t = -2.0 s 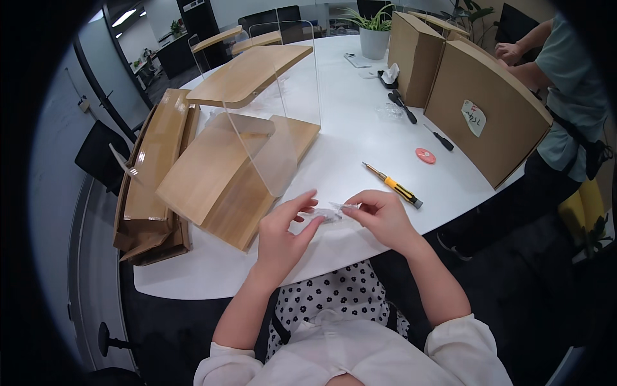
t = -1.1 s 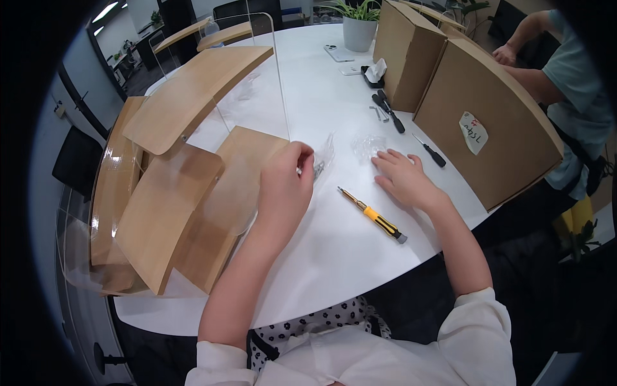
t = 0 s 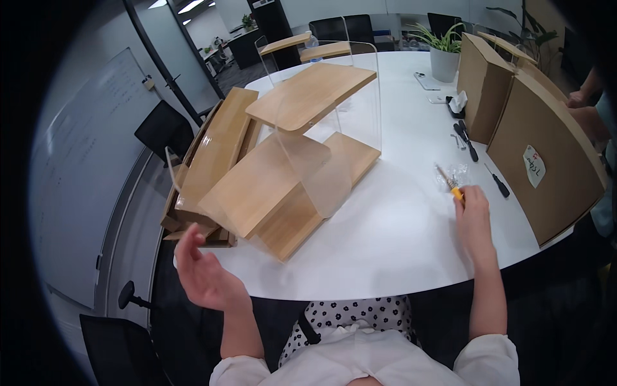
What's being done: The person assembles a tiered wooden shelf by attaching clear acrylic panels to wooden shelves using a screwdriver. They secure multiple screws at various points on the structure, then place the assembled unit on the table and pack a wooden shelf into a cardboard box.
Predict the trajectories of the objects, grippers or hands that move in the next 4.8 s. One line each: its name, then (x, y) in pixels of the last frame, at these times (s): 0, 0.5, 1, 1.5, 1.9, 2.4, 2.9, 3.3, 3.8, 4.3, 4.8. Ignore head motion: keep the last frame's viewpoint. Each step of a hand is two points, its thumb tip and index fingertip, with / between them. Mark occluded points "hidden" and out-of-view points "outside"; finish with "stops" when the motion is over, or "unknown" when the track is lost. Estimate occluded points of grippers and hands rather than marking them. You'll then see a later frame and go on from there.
tiered wooden shelf with clear acrylic sides: (289, 164) (287, 171) (279, 175) (358, 196) (393, 185) (374, 185) (364, 159) (325, 150) (326, 159) (314, 165) (307, 168)
left hand: (207, 251)/(192, 229) (191, 170)/(209, 159) (199, 177)/(212, 177) (275, 250)/(291, 245) (276, 199)/(287, 178) (331, 123)/(333, 115) (267, 111)/(276, 109) (232, 159)/(240, 155) (242, 177)/(246, 170) (249, 198)/(239, 185) (249, 217)/(240, 203)
right hand: (457, 201)/(460, 197) (387, 218)/(389, 207) (268, 238)/(265, 221) (438, 256)/(430, 241) (457, 276)/(503, 254) (322, 298)/(388, 294) (414, 266)/(482, 182) (425, 185)/(434, 115) (422, 179)/(426, 114) (388, 204)/(386, 189) (371, 236)/(363, 225)

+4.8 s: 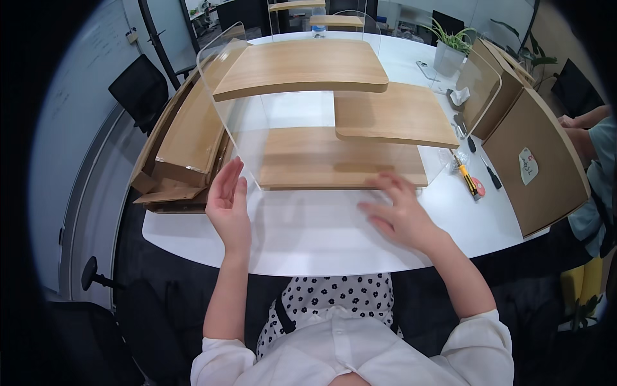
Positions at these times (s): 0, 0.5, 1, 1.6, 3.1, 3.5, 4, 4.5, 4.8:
tiered wooden shelf with clear acrylic sides: (337, 125) (337, 125) (340, 115) (340, 109) (340, 93) (339, 76) (326, 70) stops
crumpled plastic film: (307, 75) (307, 75) (307, 75) (307, 75) (307, 75) (307, 75) (307, 75) (318, 88) (320, 99)
left hand: (242, 178)/(231, 160) (226, 99)/(190, 83) (226, 66)/(219, 56) (257, 160)/(246, 139) (226, 86)/(235, 81) (241, 75)/(244, 73) (270, 27)/(270, 15) (305, 109)/(299, 87) (315, 108)/(306, 89)
right hand: (378, 208)/(371, 196) (458, 114)/(483, 99) (470, 93)/(467, 84) (429, 163)/(432, 145) (473, 94)/(472, 99) (451, 73)/(452, 77) (381, 19)/(370, 7) (339, 101)/(316, 78) (332, 105)/(316, 96)

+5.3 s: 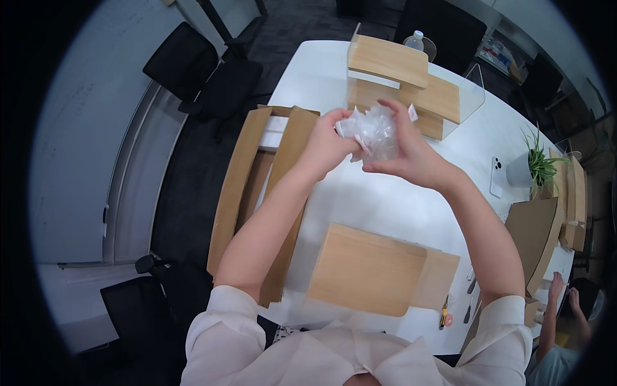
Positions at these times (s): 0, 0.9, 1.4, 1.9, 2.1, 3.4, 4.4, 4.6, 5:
tiered wooden shelf with clear acrylic sides: (381, 272) (381, 272) (381, 272) (381, 272) (381, 272) (395, 251) (399, 143) stops
crumpled plastic film: (371, 133) (247, 209) (243, 192) (251, 197) (251, 197) (251, 197) hidden hidden hidden
long cardboard box with flaps: (258, 198) (267, 214) (258, 216) (255, 215) (262, 212) (272, 200) stops
left hand: (363, 149)/(356, 123) (236, 259)/(225, 241) (212, 251)/(212, 238) (224, 254)/(220, 238) (235, 259)/(231, 241) (302, 223)/(303, 212) (315, 108)/(315, 102) (315, 109)/(314, 102) (316, 115)/(316, 105)
right hand: (369, 167)/(374, 109) (245, 208)/(259, 191) (238, 196)/(263, 177) (240, 229)/(265, 204) (251, 256)/(264, 228) (489, 269)/(492, 268) (484, 161)/(486, 162) (482, 162)/(484, 162) (481, 166)/(483, 167)

